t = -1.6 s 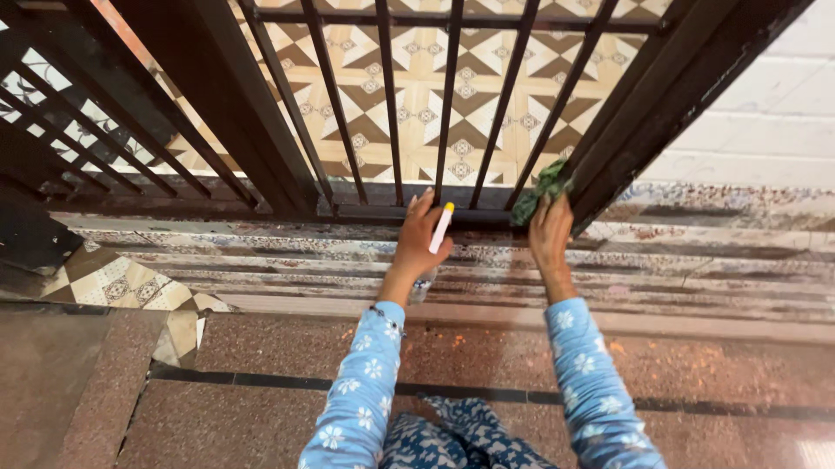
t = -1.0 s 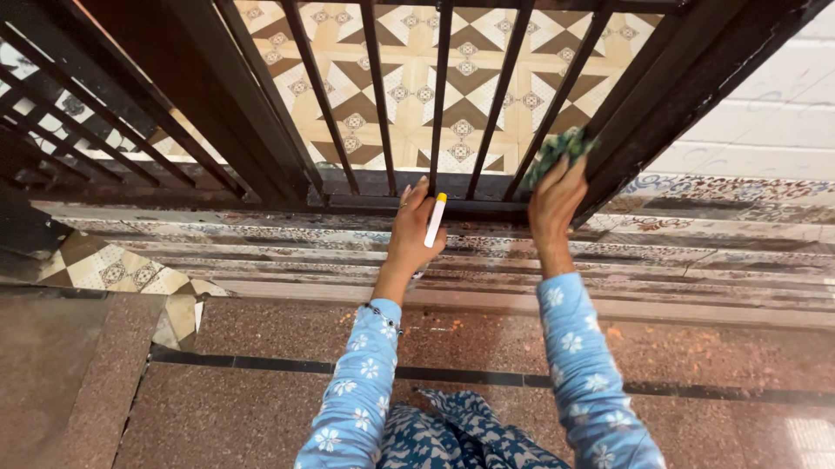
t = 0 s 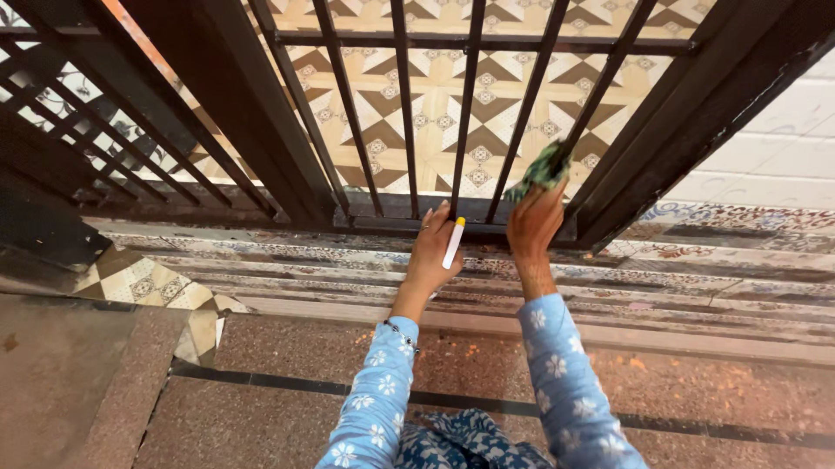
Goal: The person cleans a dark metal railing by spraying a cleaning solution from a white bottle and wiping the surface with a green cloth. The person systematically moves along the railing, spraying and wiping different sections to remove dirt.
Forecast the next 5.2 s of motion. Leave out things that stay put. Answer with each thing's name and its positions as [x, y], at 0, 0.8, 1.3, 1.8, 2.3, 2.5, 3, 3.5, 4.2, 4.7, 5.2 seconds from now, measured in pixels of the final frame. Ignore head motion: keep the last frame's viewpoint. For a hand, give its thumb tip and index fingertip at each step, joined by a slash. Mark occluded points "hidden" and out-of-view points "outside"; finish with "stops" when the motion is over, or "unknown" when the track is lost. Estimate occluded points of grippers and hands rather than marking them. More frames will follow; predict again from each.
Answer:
white spray bottle with yellow nozzle: [453, 246] [460, 240] [449, 243] [414, 172] [392, 156] [389, 168] [401, 160] [404, 158] [406, 151] [404, 161] [368, 169]
green patterned cloth: [541, 171] [574, 126] [576, 234] [525, 107] [525, 129] [533, 85] [503, 196] [481, 74] [482, 102] [473, 150] [472, 201]
left hand: [454, 246]/[458, 223] [464, 246]/[464, 228] [453, 245]/[450, 215] [419, 154]/[408, 126] [399, 156]/[397, 121] [399, 174]/[386, 131] [411, 174]/[405, 127] [414, 171]/[408, 126] [415, 164]/[396, 121] [414, 172]/[397, 128] [378, 173]/[369, 130]
right hand: [542, 177]/[558, 162] [575, 147]/[566, 133] [582, 237]/[575, 223] [522, 124]/[537, 103] [521, 145]/[552, 122] [539, 106]/[534, 78] [503, 203]/[510, 189] [483, 66]/[484, 60] [477, 114]/[515, 86] [458, 156]/[480, 143] [473, 211]/[467, 197]

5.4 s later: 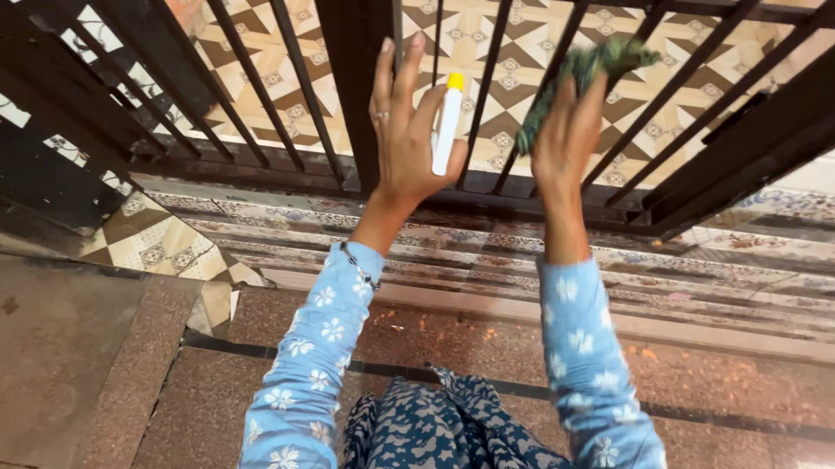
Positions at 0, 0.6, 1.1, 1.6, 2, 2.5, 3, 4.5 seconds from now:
white spray bottle with yellow nozzle: [446, 129] [428, 141] [432, 142] [425, 143] [407, 95] [407, 98] [402, 102] [384, 100]
green patterned cloth: [583, 76] [501, 173] [519, 120] [523, 180] [491, 57] [481, 168] [476, 126] [451, 28]
left hand: [450, 134]/[444, 95] [430, 154]/[439, 117] [434, 158]/[442, 124] [425, 157]/[440, 122] [408, 110]/[425, 85] [405, 112]/[422, 89] [406, 119]/[423, 84] [394, 112]/[416, 77]
right hand: [570, 81]/[573, 60] [510, 167]/[517, 152] [526, 120]/[524, 109] [544, 173]/[538, 181] [503, 49]/[526, 28] [489, 164]/[497, 153] [483, 121]/[483, 119] [441, 56]/[447, 38]

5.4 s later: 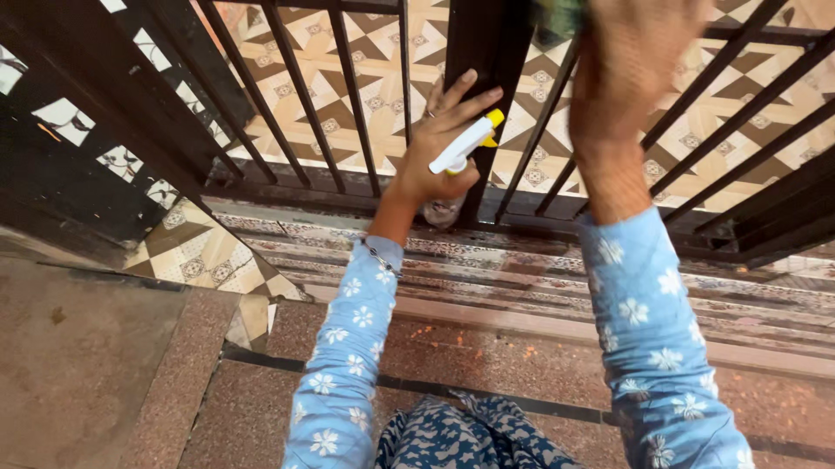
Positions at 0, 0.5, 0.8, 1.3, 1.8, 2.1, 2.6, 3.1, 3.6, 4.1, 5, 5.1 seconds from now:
white spray bottle with yellow nozzle: [461, 150] [459, 157] [458, 159] [459, 154] [468, 161] [494, 190] [525, 177] [528, 175] [521, 165] [526, 152] [515, 151] [515, 150]
green patterned cloth: [558, 18] [503, 165] [486, 209] [483, 206] [484, 206] [565, 231] [538, 221] [537, 223] [544, 215] [546, 211] [513, 213] [512, 210]
left hand: [466, 156]/[492, 133] [468, 166]/[493, 139] [469, 167]/[492, 141] [469, 163]/[488, 139] [477, 171]/[493, 149] [500, 190]/[518, 150] [521, 196]/[546, 153] [521, 193]/[549, 149] [520, 184]/[554, 143] [524, 173]/[557, 122] [516, 167]/[544, 115] [515, 169]/[541, 121]
right hand: [597, 32]/[592, 12] [498, 191]/[494, 184] [483, 246]/[480, 231] [474, 251]/[476, 228] [477, 236]/[480, 233] [552, 239]/[551, 236] [499, 226]/[499, 200] [506, 228]/[503, 205] [567, 231]/[558, 227] [576, 219]/[589, 197] [495, 231]/[497, 216] [496, 227]/[499, 205]

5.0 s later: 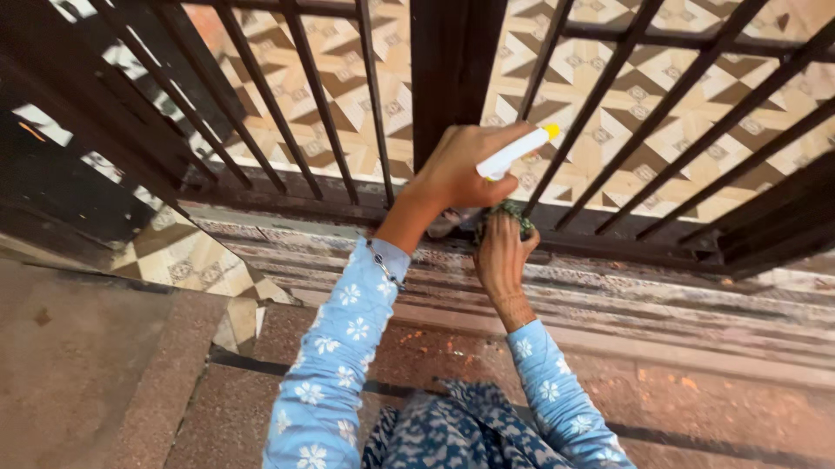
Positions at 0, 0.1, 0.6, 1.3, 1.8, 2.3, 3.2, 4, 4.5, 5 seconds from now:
white spray bottle with yellow nozzle: [510, 155] [511, 154] [509, 160] [519, 193] [557, 194] [556, 194] [563, 195] [557, 194] stops
green patterned cloth: [509, 216] [509, 213] [508, 220] [507, 261] [533, 231] [528, 240] [540, 240] [576, 224] [574, 223] [579, 230]
left hand: [511, 171]/[541, 119] [510, 174]/[538, 124] [512, 172]/[539, 122] [527, 196]/[544, 149] [555, 203]/[575, 185] [555, 199]/[560, 181] [558, 201]/[557, 182] [556, 201]/[557, 181] [553, 195]/[555, 175] [555, 194]/[559, 172]
right hand: [491, 234]/[493, 219] [491, 230]/[496, 208] [492, 245]/[490, 232] [517, 271]/[504, 251] [528, 248]/[525, 235] [527, 254]/[525, 237] [537, 271]/[535, 264] [554, 253]/[560, 245] [556, 256]/[555, 255] [563, 261]/[560, 252]

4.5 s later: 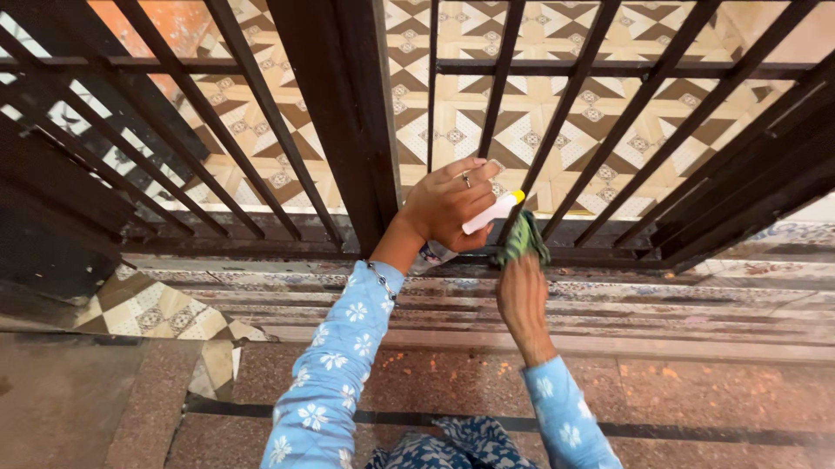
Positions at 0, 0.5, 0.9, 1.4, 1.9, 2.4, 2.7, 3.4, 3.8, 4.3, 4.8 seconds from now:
green patterned cloth: [523, 240] [526, 247] [574, 248] [558, 251] [560, 248] [557, 273] [603, 254] [597, 247] [598, 244] [664, 261] [622, 233]
right hand: [510, 273]/[509, 271] [514, 278]/[512, 269] [564, 267]/[560, 250] [542, 285]/[543, 276] [538, 276]/[542, 270] [560, 290]/[556, 280] [587, 265]/[600, 242] [574, 269]/[575, 270] [579, 264]/[582, 261] [652, 277]/[657, 267] [607, 255]/[619, 238]

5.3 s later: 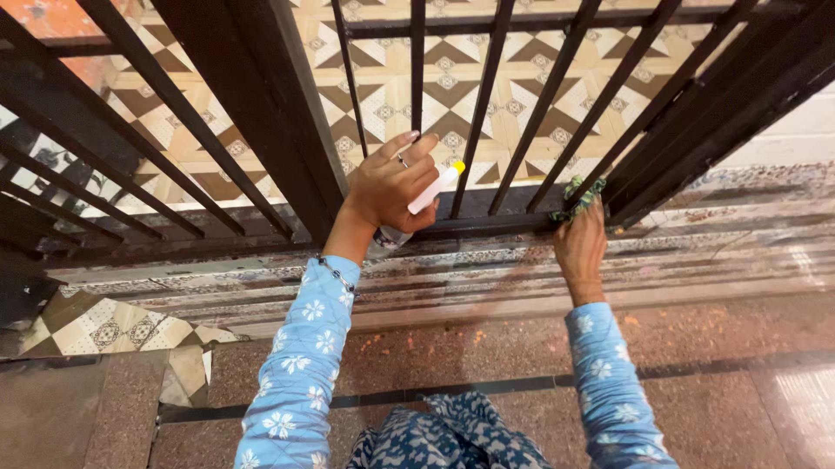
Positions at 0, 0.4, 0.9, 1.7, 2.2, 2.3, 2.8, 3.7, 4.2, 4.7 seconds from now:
green patterned cloth: [582, 198] [647, 244] [605, 223] [602, 206] [771, 92] [821, 59] [634, 220] [560, 204] [484, 216] hidden
left hand: [432, 196]/[428, 183] [435, 201]/[431, 185] [435, 198]/[444, 177] [434, 201]/[436, 182] [439, 196]/[448, 174] [439, 195]/[449, 174] [434, 198]/[437, 181] [434, 202]/[431, 185] [439, 203]/[437, 182] [431, 223]/[434, 195]
right hand: [569, 222]/[574, 197] [636, 231]/[669, 231] [587, 241]/[593, 235] [592, 230]/[596, 229] [806, 96]/[824, 88] [787, 101]/[795, 94] [606, 231]/[615, 227] [551, 225]/[561, 225] [471, 235]/[480, 231] [402, 254]/[396, 226]

